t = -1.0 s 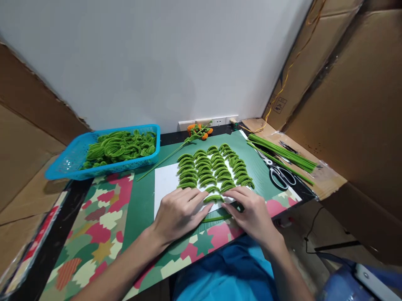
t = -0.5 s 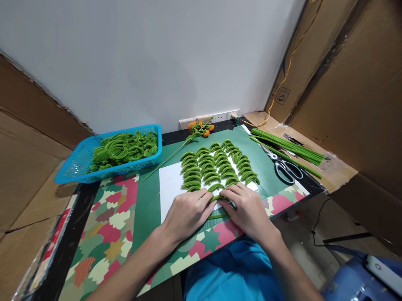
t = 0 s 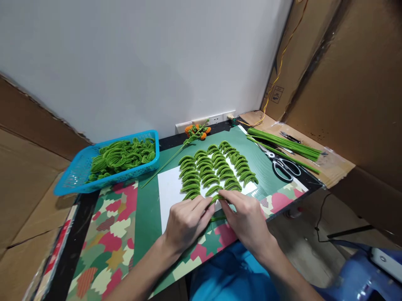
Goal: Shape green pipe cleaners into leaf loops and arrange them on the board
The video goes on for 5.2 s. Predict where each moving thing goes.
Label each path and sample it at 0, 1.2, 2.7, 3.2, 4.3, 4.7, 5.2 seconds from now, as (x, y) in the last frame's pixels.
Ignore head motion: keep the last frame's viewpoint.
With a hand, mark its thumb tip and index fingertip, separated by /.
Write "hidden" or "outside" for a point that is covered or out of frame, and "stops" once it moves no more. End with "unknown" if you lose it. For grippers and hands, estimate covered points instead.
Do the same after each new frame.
small curved green pipe cleaner leaf: (215, 198) (222, 197) (217, 192) (218, 193) (221, 202) stops
left hand: (213, 203)/(214, 204) (218, 205)/(224, 199) (214, 197)/(218, 189) (212, 197)/(216, 192) (214, 197)/(217, 197) stops
right hand: (223, 198)/(215, 197) (231, 198)/(223, 202) (227, 196)/(218, 195) (228, 194)/(222, 197) (222, 207)/(215, 196) (223, 205)/(217, 196) (223, 202)/(219, 196)

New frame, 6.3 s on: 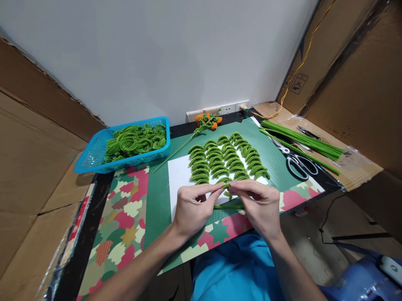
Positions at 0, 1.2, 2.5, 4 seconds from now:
left hand: (222, 188)/(225, 184) (222, 191)/(223, 188) (221, 189)/(225, 184) (227, 209)/(238, 209)
right hand: (236, 187)/(229, 186) (234, 186)/(231, 185) (248, 178)/(244, 181) (311, 151)/(308, 152)

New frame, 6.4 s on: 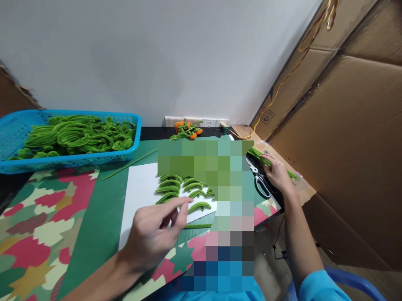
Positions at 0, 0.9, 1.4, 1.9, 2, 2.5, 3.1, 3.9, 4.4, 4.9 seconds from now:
single green pipe cleaner: (198, 227) (198, 227) (217, 216) (203, 196) (208, 193) (215, 191) (203, 192) (178, 207) (168, 206) (171, 208)
black and white scissors: (258, 177) (258, 177) (251, 170) (280, 169) (282, 173) (234, 194) (220, 210) (198, 231) (192, 228) (192, 234)
left hand: (187, 208)/(193, 206) (195, 223)/(196, 226) (196, 217)/(203, 219) (193, 208)/(196, 199) (194, 209)/(198, 200) (193, 206)/(202, 198) (191, 203)/(201, 202) (191, 206)/(189, 211) (184, 202)/(185, 202) (188, 204)/(187, 208)
right hand: (265, 165)/(258, 157) (257, 172)/(259, 173) (250, 171)/(249, 169) (287, 165)/(280, 162) (289, 170)/(281, 167) (241, 188)/(229, 182) (227, 194)/(211, 190) (208, 213)/(193, 218) (207, 227)/(176, 244) (207, 252)/(174, 243)

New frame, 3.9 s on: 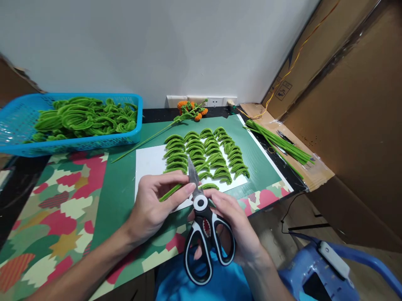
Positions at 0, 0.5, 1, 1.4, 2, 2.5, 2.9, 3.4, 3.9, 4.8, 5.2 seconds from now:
single green pipe cleaner: (176, 189) (159, 191) (161, 194) (164, 192) (166, 187) (185, 178) (177, 174) (178, 185) (176, 194) (191, 186) (200, 193)
black and white scissors: (202, 211) (196, 208) (197, 213) (196, 212) (202, 215) (235, 197) (229, 199) (228, 203) (215, 210) (251, 185) (245, 187)
left hand: (194, 187)/(193, 192) (186, 183)/(188, 183) (190, 185)/(190, 189) (192, 183)/(190, 193) (180, 169)/(188, 183) (189, 174)/(191, 173) (185, 174)/(187, 171) (191, 176)/(192, 178) (199, 187)/(198, 184) (198, 186)/(208, 172) (195, 195)/(211, 176)
right hand: (213, 194)/(197, 198) (211, 208)/(181, 223) (211, 231)/(179, 221) (209, 229)/(182, 221) (217, 231)/(190, 222) (237, 218)/(229, 192) (231, 228)/(223, 192) (231, 241)/(222, 195) (205, 232)/(209, 200) (245, 198)/(251, 179) (228, 210)/(236, 187)

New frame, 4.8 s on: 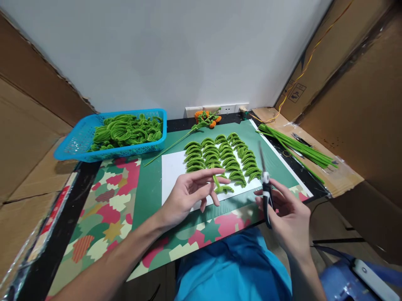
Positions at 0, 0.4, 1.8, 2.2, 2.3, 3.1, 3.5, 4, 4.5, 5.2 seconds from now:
single green pipe cleaner: (215, 180) (218, 186) (256, 183) (259, 186) (259, 187) (240, 199) (246, 197) (251, 191) (261, 191) (258, 196)
black and white scissors: (266, 186) (260, 187) (286, 189) (289, 193) (289, 193) (271, 203) (301, 219) (289, 200) (284, 197) (275, 199)
right hand: (260, 198)/(266, 180) (244, 206)/(251, 186) (265, 193)/(269, 187) (266, 197)/(274, 189) (265, 197)/(272, 190) (246, 216)/(253, 201) (264, 216)/(270, 207) (268, 201)/(266, 196) (265, 193)/(266, 191) (256, 201)/(257, 189)

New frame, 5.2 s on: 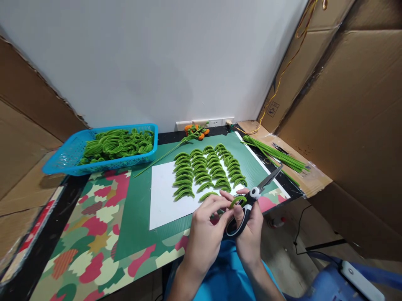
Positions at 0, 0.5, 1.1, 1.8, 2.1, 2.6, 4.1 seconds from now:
single green pipe cleaner: (239, 199) (229, 197) (137, 197) (183, 189) (204, 192) (218, 202) (226, 197)
black and white scissors: (251, 200) (243, 198) (231, 214) (211, 216) (222, 212) stops
left hand: (233, 207)/(237, 209) (224, 212)/(230, 210) (164, 202)/(157, 214) (194, 199)/(190, 205) (212, 208)/(211, 214) (223, 217)/(223, 210) (230, 217)/(233, 232)
right hand: (236, 203)/(238, 194) (225, 210)/(233, 186) (252, 215)/(239, 211) (225, 210)/(216, 212) (221, 212)/(208, 189) (218, 218)/(215, 200) (231, 192)/(222, 192)

